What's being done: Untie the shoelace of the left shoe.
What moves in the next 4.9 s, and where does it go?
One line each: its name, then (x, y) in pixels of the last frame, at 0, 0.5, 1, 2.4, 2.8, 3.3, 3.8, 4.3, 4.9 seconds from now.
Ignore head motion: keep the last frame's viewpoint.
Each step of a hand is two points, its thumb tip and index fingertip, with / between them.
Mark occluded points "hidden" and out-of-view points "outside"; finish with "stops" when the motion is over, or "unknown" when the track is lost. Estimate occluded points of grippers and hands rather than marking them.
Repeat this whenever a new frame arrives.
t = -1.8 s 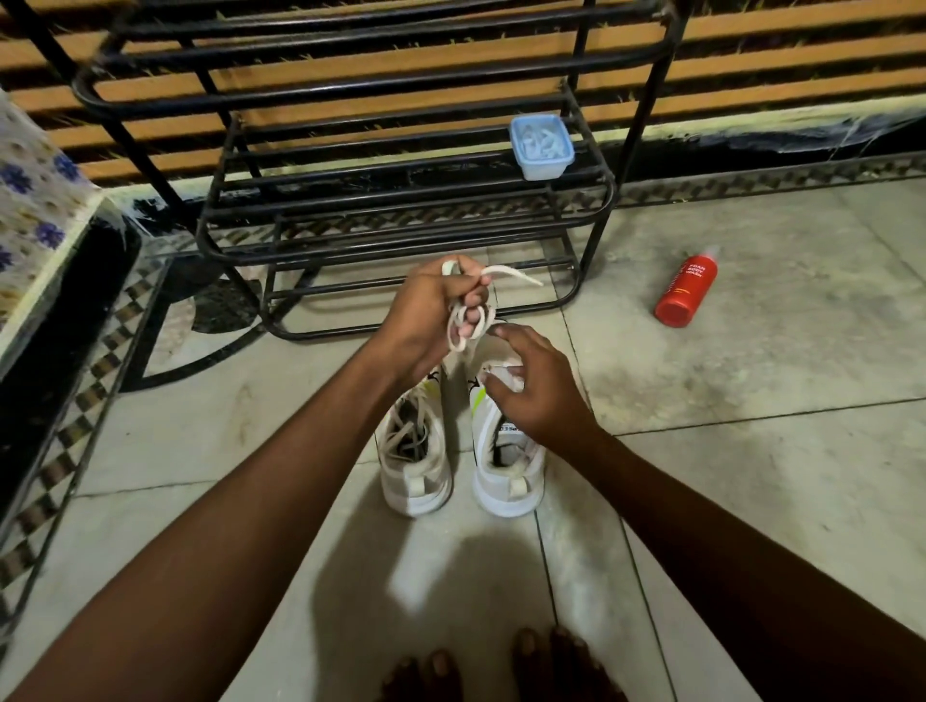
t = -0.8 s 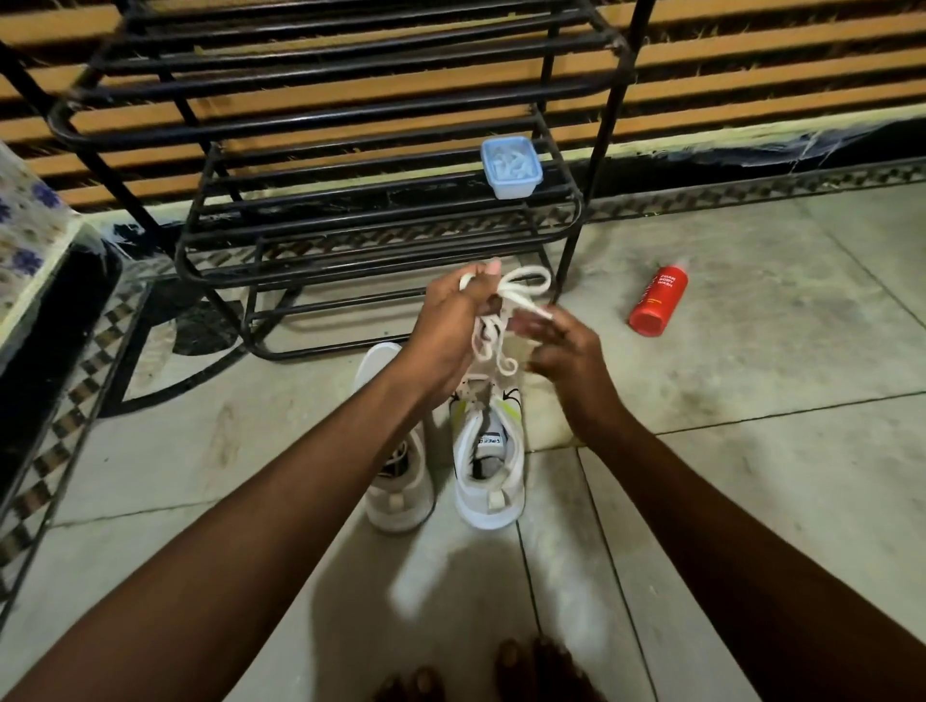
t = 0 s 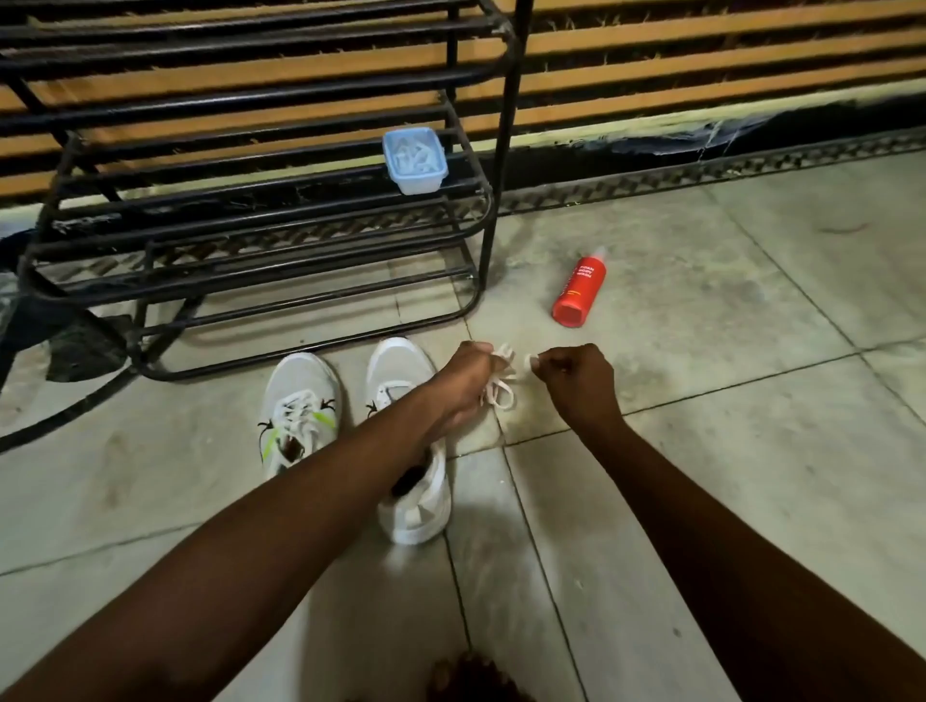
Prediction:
white shoelace: (502, 381) (514, 394) (516, 398) (502, 394) stops
white sneaker with neon stripes: (299, 427) (299, 427) (299, 427) (307, 458) (316, 474) stops
white sneaker with neon stripes: (407, 440) (407, 440) (407, 440) (391, 446) stops
white shoelace: (297, 417) (297, 417) (297, 417) (297, 417) (303, 448) (307, 464) (304, 465) (307, 456) (302, 454)
left hand: (505, 368)/(509, 358) (494, 393)/(497, 370) (502, 414)/(499, 404) (280, 466)/(273, 437) (290, 486)/(286, 463) (287, 454)/(292, 446) (301, 465)/(295, 447) (277, 432)/(264, 439) (269, 420)/(267, 430)
right hand: (534, 358)/(533, 369) (547, 401)/(541, 389) (550, 407)/(540, 402) (374, 453)/(365, 429) (329, 479)/(327, 453) (342, 473)/(337, 475) (334, 471)/(327, 448) (337, 466)/(333, 445) (338, 471)/(333, 454)

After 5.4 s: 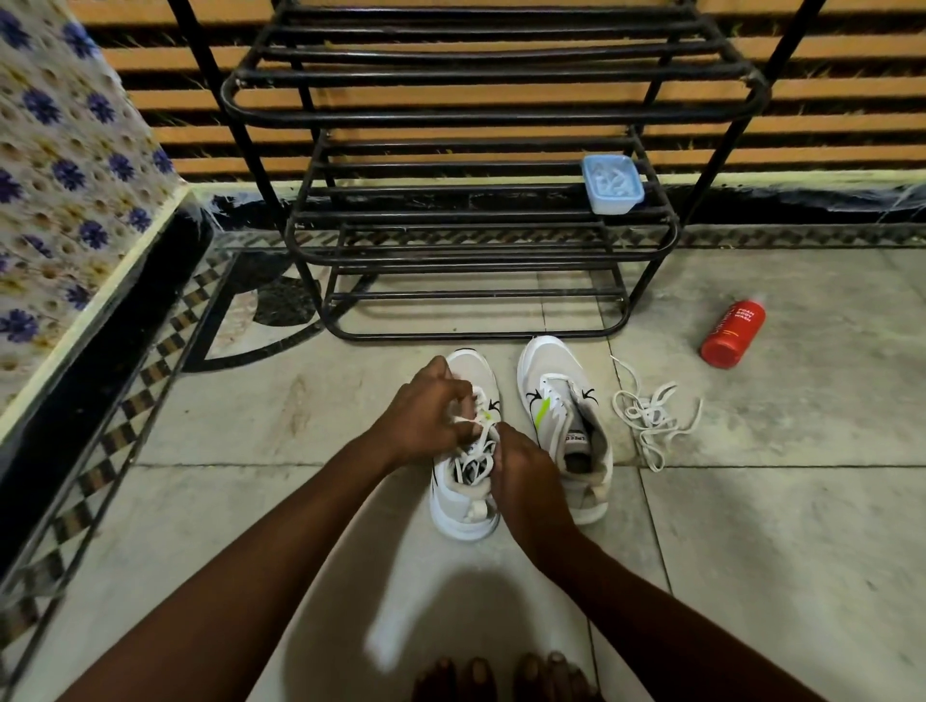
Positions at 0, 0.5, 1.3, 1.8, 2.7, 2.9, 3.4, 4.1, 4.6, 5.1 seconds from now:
white shoelace: (473, 431) (458, 415) (453, 409) (465, 412) (463, 415) (462, 415) (477, 408) stops
left hand: (479, 429)/(468, 418) (382, 336)/(383, 337) (389, 388)/(380, 374) (450, 459)/(439, 400) (460, 454)/(454, 425) (460, 451)/(453, 425) (465, 455)/(458, 422) stops
right hand: (496, 443)/(494, 432) (500, 463)/(494, 440) (500, 450)/(496, 427) (492, 450)/(476, 412) (488, 404)/(483, 403) (477, 396)/(482, 401) (508, 367)/(509, 381) (536, 350)/(526, 368) (485, 415)/(507, 411) (506, 371)/(500, 391)

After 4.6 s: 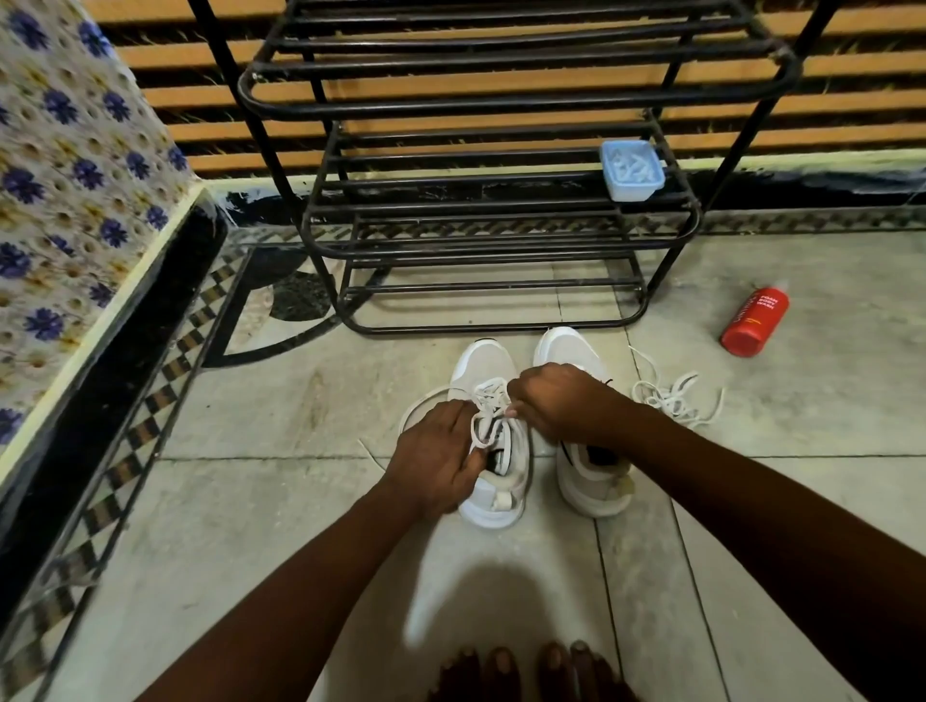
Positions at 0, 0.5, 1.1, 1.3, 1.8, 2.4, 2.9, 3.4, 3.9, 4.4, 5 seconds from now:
white shoelace: (489, 407) (492, 402) (493, 399) (501, 392) (494, 402) (499, 397) (494, 402) (496, 404) (493, 404) (502, 399) (502, 399)
left hand: (482, 445)/(481, 415) (484, 442)/(481, 412) (486, 442)/(478, 413) (485, 444)/(479, 413) (487, 443)/(482, 408) (485, 442)/(475, 415) (483, 427)/(477, 421) (485, 418)/(474, 430) (486, 440)/(476, 423) (494, 419)/(486, 393) (488, 399)/(477, 398)
right hand: (504, 407)/(526, 402) (525, 362)/(520, 383) (533, 377)/(535, 383) (562, 332)/(556, 343) (528, 402)/(543, 399) (535, 389)/(561, 397) (535, 453)/(549, 455) (514, 431)/(518, 435) (490, 455)/(491, 461) (531, 414)/(540, 393) (525, 444)/(524, 434)

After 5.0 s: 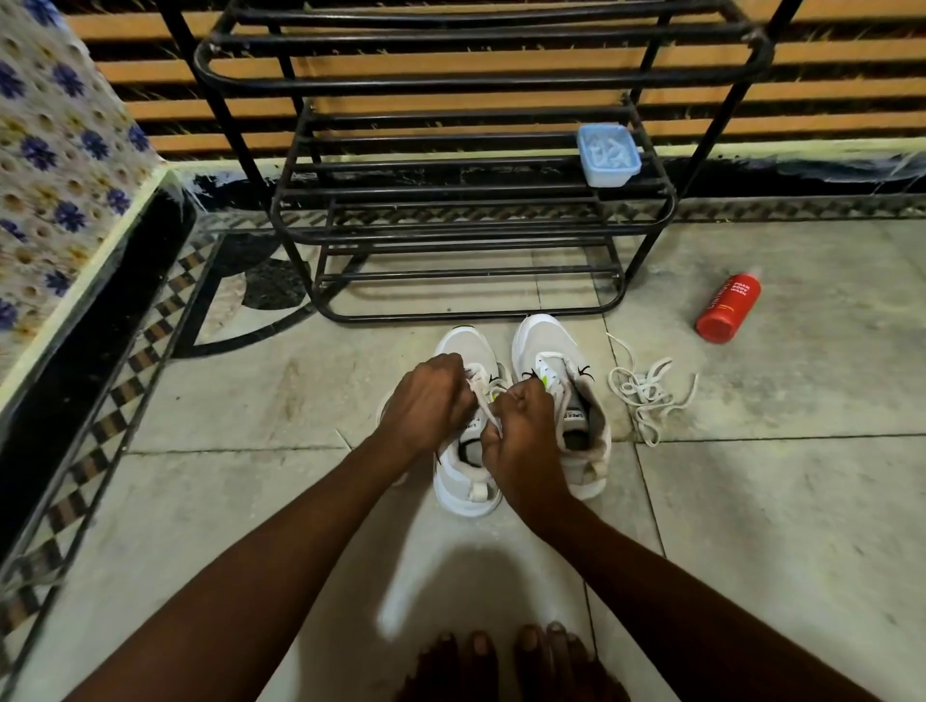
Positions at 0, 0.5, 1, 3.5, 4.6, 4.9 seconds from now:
white shoelace: (479, 386) (475, 387) (447, 381) (410, 388) (472, 376) (471, 384)
left hand: (465, 387)/(454, 386) (460, 393)/(463, 394) (412, 366)/(426, 357) (329, 337)/(335, 324) (470, 434)/(453, 377) (468, 435)/(454, 382)
right hand: (502, 431)/(501, 421) (495, 422)/(493, 411) (494, 427)/(490, 411) (497, 426)/(499, 428) (511, 367)/(503, 362) (488, 384)/(486, 383)

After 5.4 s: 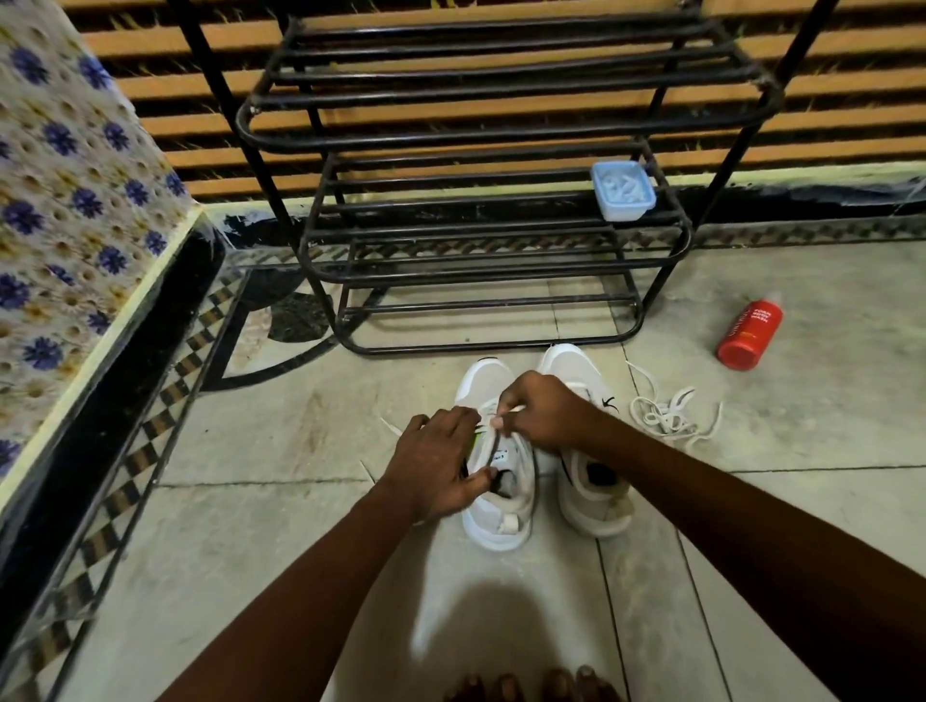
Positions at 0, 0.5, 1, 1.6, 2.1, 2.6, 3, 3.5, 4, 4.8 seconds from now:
white shoelace: (491, 415) (499, 409) (501, 414) (509, 415) (518, 402) (504, 411) (516, 407) (501, 419) (513, 410) (503, 416)
left hand: (494, 468)/(476, 417) (489, 470)/(475, 414) (493, 470)/(477, 417) (495, 470)/(478, 419) (498, 469)/(480, 418) (497, 469)/(481, 418) (497, 470)/(482, 418) (497, 434)/(493, 412) (490, 423)/(494, 413) (492, 414)/(491, 416)
right hand: (498, 419)/(509, 428) (515, 374)/(512, 389) (531, 419)/(510, 395) (540, 360)/(543, 367) (566, 324)/(560, 337) (527, 393)/(531, 394) (553, 373)/(565, 383) (530, 460)/(533, 448) (514, 459)/(512, 429) (529, 460)/(515, 434)

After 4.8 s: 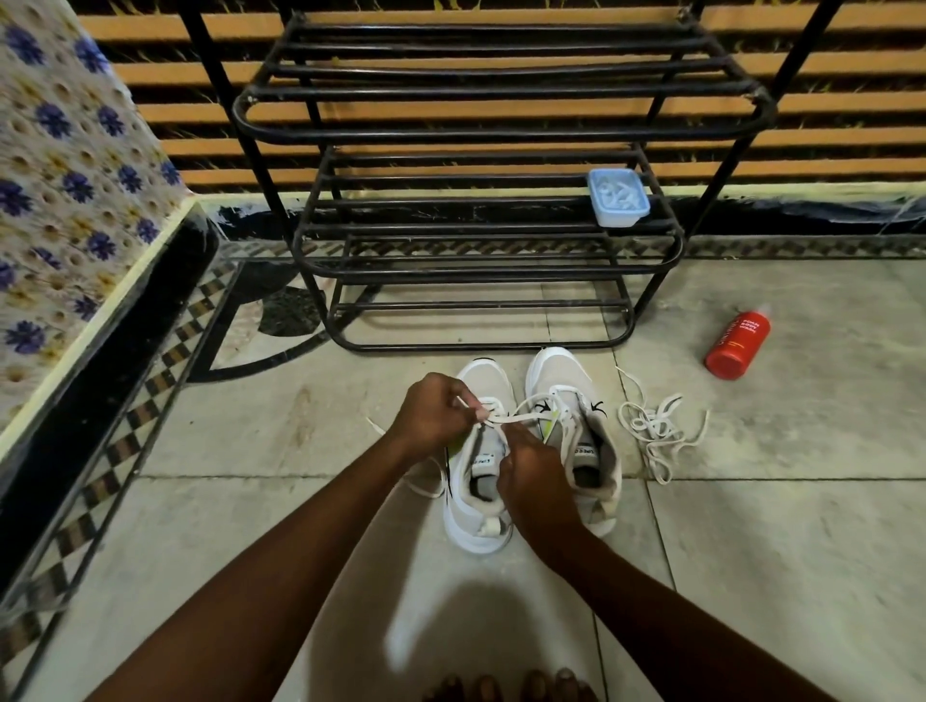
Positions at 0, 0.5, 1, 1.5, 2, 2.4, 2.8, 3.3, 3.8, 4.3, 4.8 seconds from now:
white shoelace: (492, 415) (480, 417) (479, 414) (482, 419) (456, 415) (467, 414) (465, 414) (437, 423) (461, 418) (475, 411) (481, 419)
left hand: (481, 414)/(480, 415) (457, 371)/(463, 387) (444, 380)/(446, 364) (471, 416)/(482, 405) (414, 374)/(422, 369) (444, 390)/(450, 398) (440, 410)/(445, 412) (407, 408)/(403, 408) (471, 468)/(467, 403) (487, 479)/(468, 406) (487, 490)/(473, 412)
right hand: (517, 461)/(504, 434) (517, 466)/(504, 439) (515, 467)/(503, 435) (515, 471)/(503, 437) (509, 470)/(500, 436) (511, 466)/(499, 442) (509, 461)/(496, 449) (517, 453)/(511, 416) (496, 435)/(485, 412) (495, 404)/(494, 403) (506, 412)/(501, 412)

